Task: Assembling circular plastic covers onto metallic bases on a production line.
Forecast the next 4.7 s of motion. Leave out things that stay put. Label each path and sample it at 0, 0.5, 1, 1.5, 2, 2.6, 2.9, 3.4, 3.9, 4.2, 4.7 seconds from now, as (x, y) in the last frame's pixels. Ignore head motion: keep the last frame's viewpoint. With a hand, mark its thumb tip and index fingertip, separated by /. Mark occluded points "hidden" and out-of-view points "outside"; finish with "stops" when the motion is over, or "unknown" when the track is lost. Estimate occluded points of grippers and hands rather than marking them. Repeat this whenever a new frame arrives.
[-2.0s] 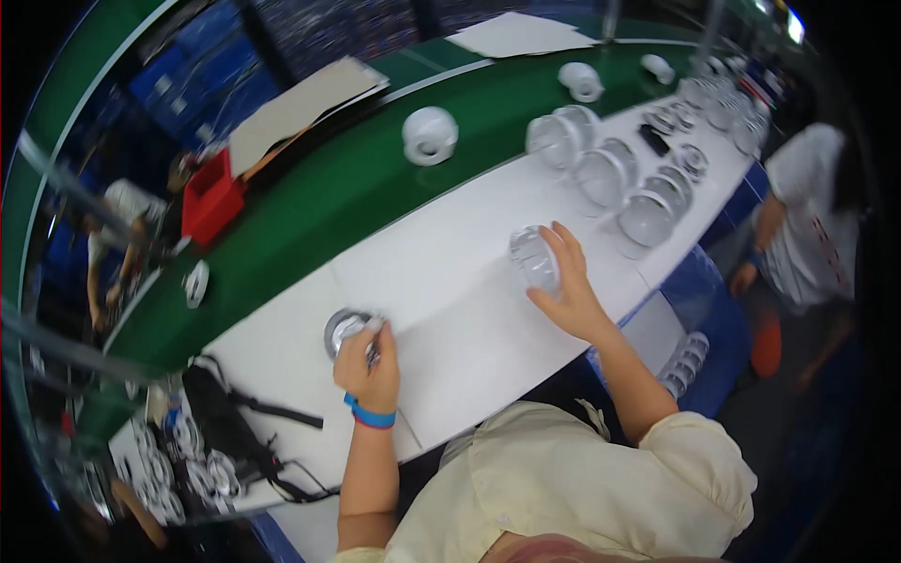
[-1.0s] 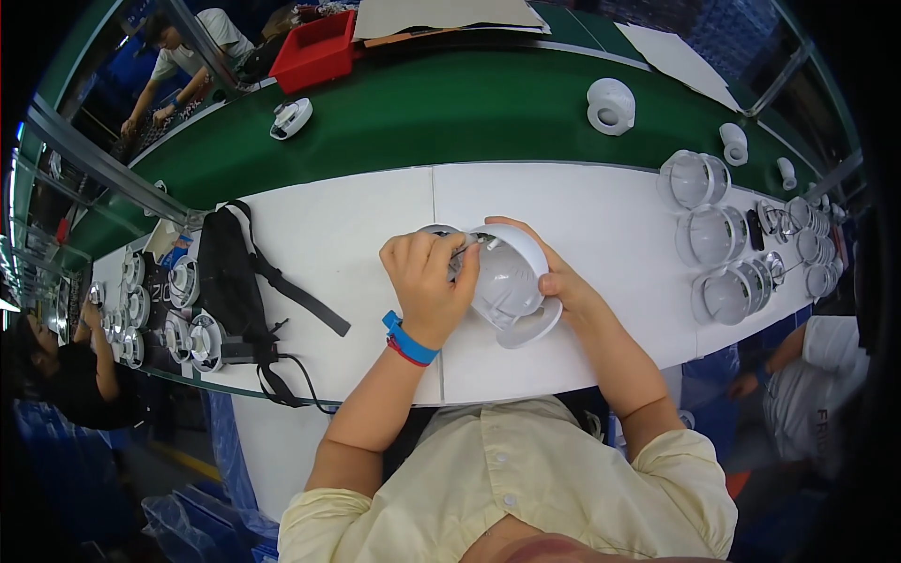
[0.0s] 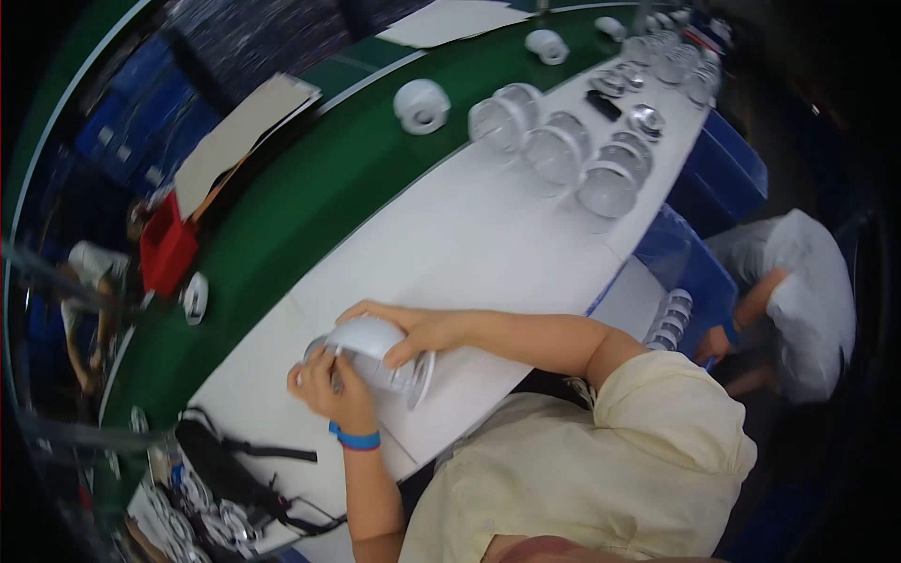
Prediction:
white domed plastic cover: (377, 355) (352, 376) (352, 344) (361, 306) (349, 305) (349, 305) (349, 305) (349, 305) (358, 301) (323, 296) (313, 343)
round metallic base with wires: (327, 362) (318, 374) (345, 361) (352, 347) (357, 342) (349, 335) (350, 333) (348, 334) (337, 326) (324, 325) (320, 334)
left hand: (336, 354)/(335, 353) (346, 345)/(343, 347) (330, 384)/(311, 366) (360, 373)/(331, 346) (378, 365)/(334, 343) (377, 360)/(331, 338) (377, 362)/(331, 338) (376, 360)/(329, 337) (346, 350)/(316, 323) (340, 349)/(311, 326) (346, 346)/(304, 331)
right hand: (390, 369)/(343, 327) (391, 356)/(349, 317) (378, 354)/(353, 290) (397, 324)/(374, 266) (383, 364)/(386, 355) (391, 344)/(376, 343) (391, 339)/(381, 338) (379, 350)/(376, 342) (413, 295)/(364, 251) (347, 303)/(326, 249) (342, 363)/(337, 288)

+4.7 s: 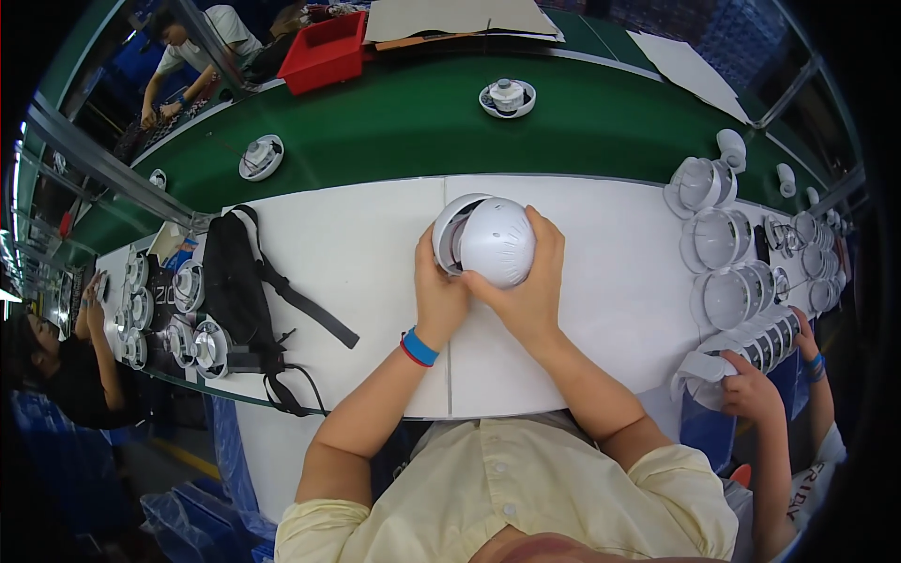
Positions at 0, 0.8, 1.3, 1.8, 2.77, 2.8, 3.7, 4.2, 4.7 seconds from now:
white domed plastic cover: (497, 242) (454, 267) (418, 115) (456, 109) stops
white domed plastic cover: (701, 377) (701, 377) (701, 377) (701, 377) (668, 368) (667, 365) (480, 365) (452, 378) (432, 379)
round metallic base with wires: (459, 234) (450, 268) hidden hidden hidden hidden hidden hidden hidden
round metallic base with wires: (507, 97) (507, 97) (507, 97) (564, 91) (451, 371) (447, 359) (390, 311) (389, 307) (376, 327)
left hand: (474, 262)/(446, 219) (405, 231)/(457, 223) (404, 227)/(399, 212) (435, 260)/(429, 234) (482, 318)/(487, 297) (487, 317)/(491, 300) (475, 300)/(468, 298) (472, 308)/(465, 307) (439, 296)/(425, 278)
right hand: (472, 276)/(532, 210) (467, 252)/(480, 211) (412, 97)/(443, 88) (574, 111)/(585, 111) (665, 339)/(685, 311) (670, 344)/(686, 316) (547, 347)/(513, 274) (517, 370)/(500, 279) (496, 365)/(496, 278)

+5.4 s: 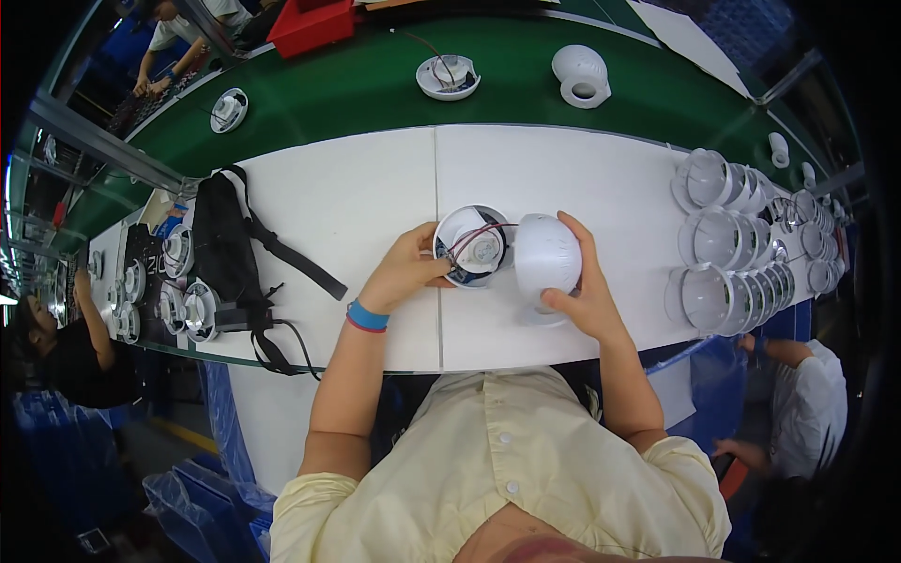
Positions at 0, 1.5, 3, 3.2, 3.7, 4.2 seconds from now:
white domed plastic cover: (546, 260) (398, 86) (511, 35) stops
white domed plastic cover: (698, 297) (698, 297) (702, 293) (693, 285) (589, 192) (534, 245)
round metallic base with wires: (448, 77) (448, 77) (475, 201) (471, 204) (462, 202) (457, 202)
left hand: (456, 267)/(461, 232) (391, 171)/(399, 167) (499, 197)/(504, 172) (511, 204)/(506, 198) (497, 201)/(493, 195) (503, 212)/(495, 204)
right hand: (542, 294)/(563, 217) (386, 75)/(420, 68) (707, 295)/(721, 269) (705, 274)/(710, 256) (605, 202)/(600, 158) (566, 254)/(522, 187)

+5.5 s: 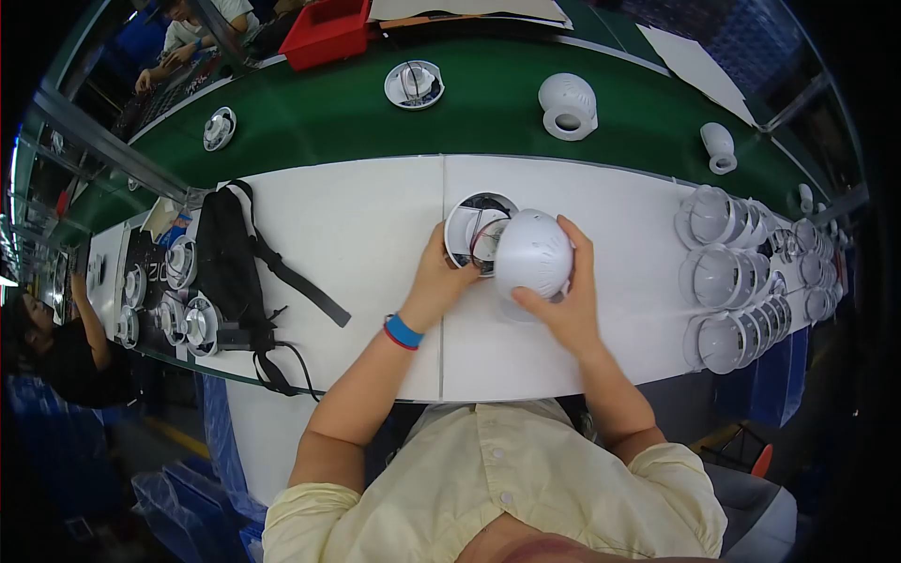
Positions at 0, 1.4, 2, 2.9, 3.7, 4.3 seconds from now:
white domed plastic cover: (534, 258) (484, 219) (680, 121) stops
white domed plastic cover: (717, 343) (717, 343) (717, 343) (717, 343) (623, 272) (541, 281)
round metallic base with wires: (414, 84) (414, 84) (414, 84) (527, 266) (508, 267) (471, 254)
left hand: (482, 266)/(465, 218) (445, 220)/(473, 223) (472, 259)/(468, 241) (476, 257)/(446, 203) (514, 243)/(511, 243) (517, 248)/(513, 244)
right hand: (515, 295)/(550, 225) (520, 185)/(515, 175) (551, 65)/(565, 47) (486, 264)/(475, 240) (626, 305)/(641, 238) (579, 283)/(527, 223)

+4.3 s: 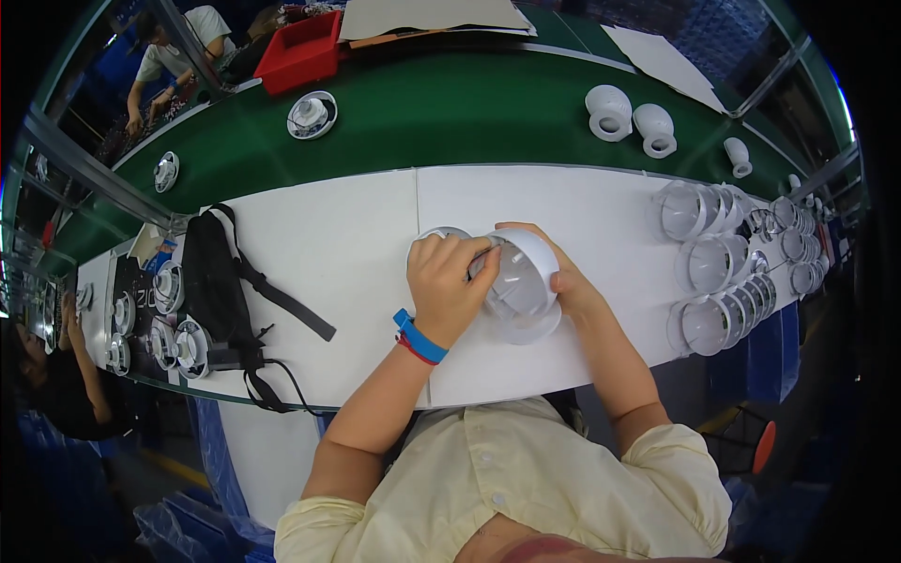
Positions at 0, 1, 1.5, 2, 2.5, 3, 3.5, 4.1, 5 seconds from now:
white domed plastic cover: (520, 281) (538, 258) (517, 250) (496, 247) (468, 260) (548, 102) (603, 108) stops
white domed plastic cover: hidden (681, 211) (681, 211) (681, 211) (681, 211) (681, 211) (681, 211) (681, 211) (587, 198)
round metallic base with wires: (445, 255) (447, 268) (460, 243) hidden hidden hidden hidden hidden hidden
round metallic base with wires: (311, 114) (311, 114) (311, 114) (311, 114) (311, 114) (311, 114) (439, 68) (482, 262) (466, 254)
left hand: (494, 252)/(489, 249) (407, 254)/(398, 237) (462, 276)/(452, 238) (487, 279)/(475, 225) (433, 232)/(465, 228) (458, 254)/(455, 241) (447, 255)/(441, 232) (467, 254)/(456, 219) (487, 252)/(480, 253)
right hand: (556, 280)/(502, 229) (535, 280)/(526, 214) (498, 289)/(533, 219) (484, 278)/(529, 217) (485, 237)/(480, 210) (543, 83)/(557, 92) (461, 112)/(459, 114) (569, 207)/(582, 180) (595, 207)/(593, 167)

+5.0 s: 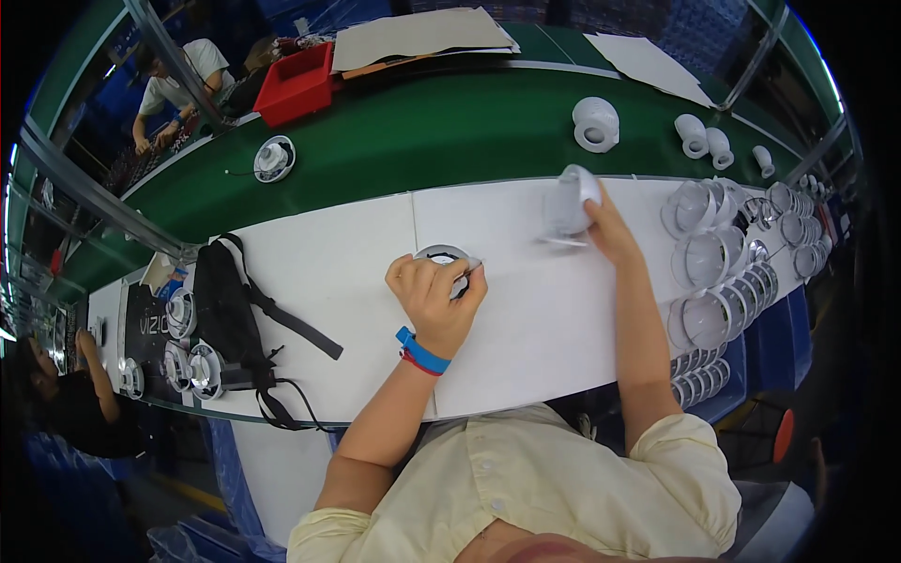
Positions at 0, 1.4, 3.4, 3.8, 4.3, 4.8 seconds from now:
white domed plastic cover: (570, 205) (498, 305) (449, 293) (458, 221) (530, 123) (530, 123)
round metallic base with wires: (273, 159) (273, 159) (273, 159) (273, 159) (273, 159) (414, 202)
left hand: (475, 267)/(467, 268) (467, 273)/(462, 269) (396, 263)/(445, 258) (397, 242)/(434, 240) (453, 279)/(450, 262) (409, 266)/(387, 238)
right hand: (580, 214)/(578, 174) (523, 310)/(480, 251) (448, 305)/(461, 241) (463, 180)/(458, 187) (506, 95)/(527, 77) (435, 212)/(425, 209)

